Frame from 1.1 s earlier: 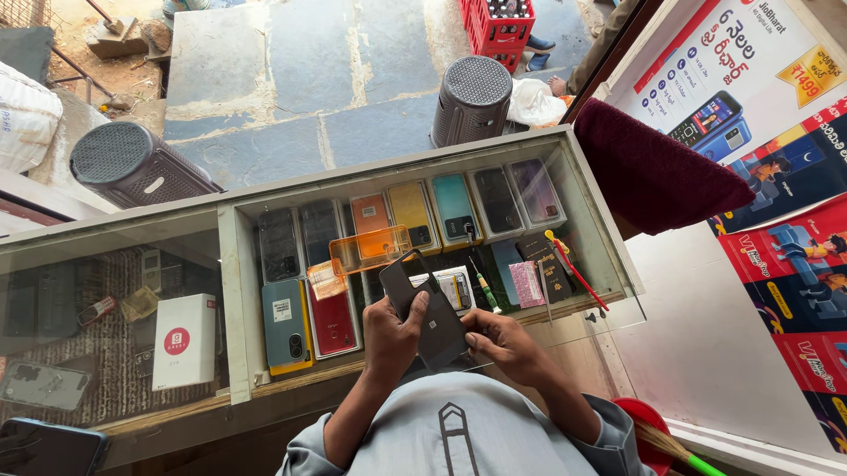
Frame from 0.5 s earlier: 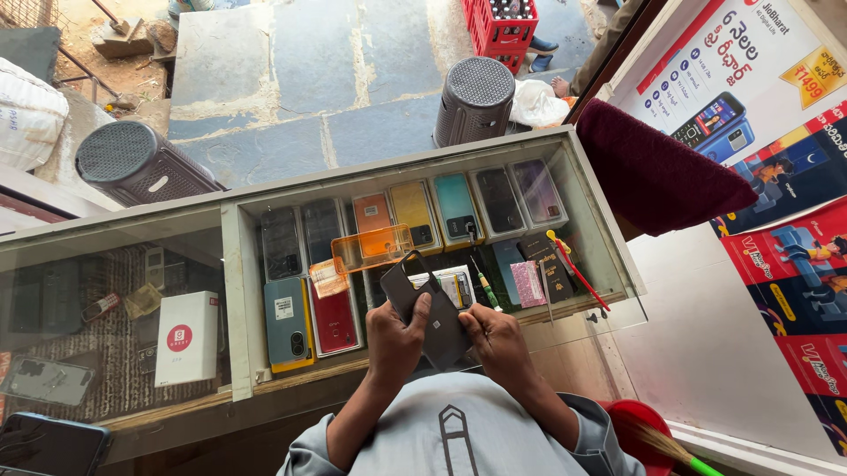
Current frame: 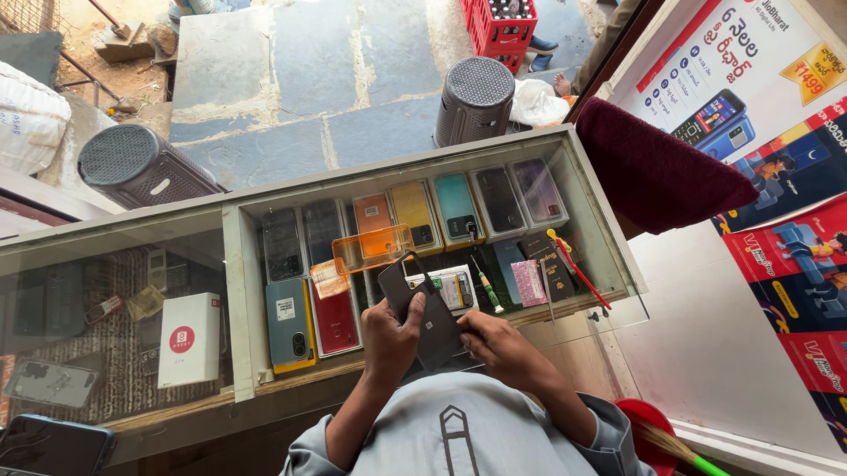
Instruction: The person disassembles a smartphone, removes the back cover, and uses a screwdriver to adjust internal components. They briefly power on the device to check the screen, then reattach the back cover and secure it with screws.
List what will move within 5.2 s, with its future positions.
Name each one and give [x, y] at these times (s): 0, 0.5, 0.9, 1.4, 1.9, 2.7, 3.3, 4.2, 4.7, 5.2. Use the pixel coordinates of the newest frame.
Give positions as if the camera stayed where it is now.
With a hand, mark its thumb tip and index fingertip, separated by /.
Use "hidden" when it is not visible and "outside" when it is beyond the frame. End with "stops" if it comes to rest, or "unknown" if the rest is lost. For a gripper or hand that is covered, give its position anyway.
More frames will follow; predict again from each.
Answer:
dark grey phone back cover: [423, 313] [426, 305] [429, 304] [428, 305] [412, 291] [474, 291] [462, 294] [495, 276] [488, 234] [452, 217]
left hand: [422, 294]/[419, 306] [455, 322]/[453, 314] [456, 324]/[455, 315] [454, 324]/[455, 318] [445, 310]/[439, 302] [459, 326]/[460, 329] [443, 329]/[452, 317] [456, 335]/[458, 344] [389, 312]/[392, 311] [374, 308]/[376, 304]
right hand: [463, 338]/[463, 334] [465, 312]/[470, 322] [466, 309]/[478, 328] [464, 320]/[460, 313] [508, 344]/[505, 338] [493, 304]/[483, 323] [474, 314]/[466, 313] [524, 279]/[481, 272] [503, 238]/[500, 235] [490, 234]/[494, 220]

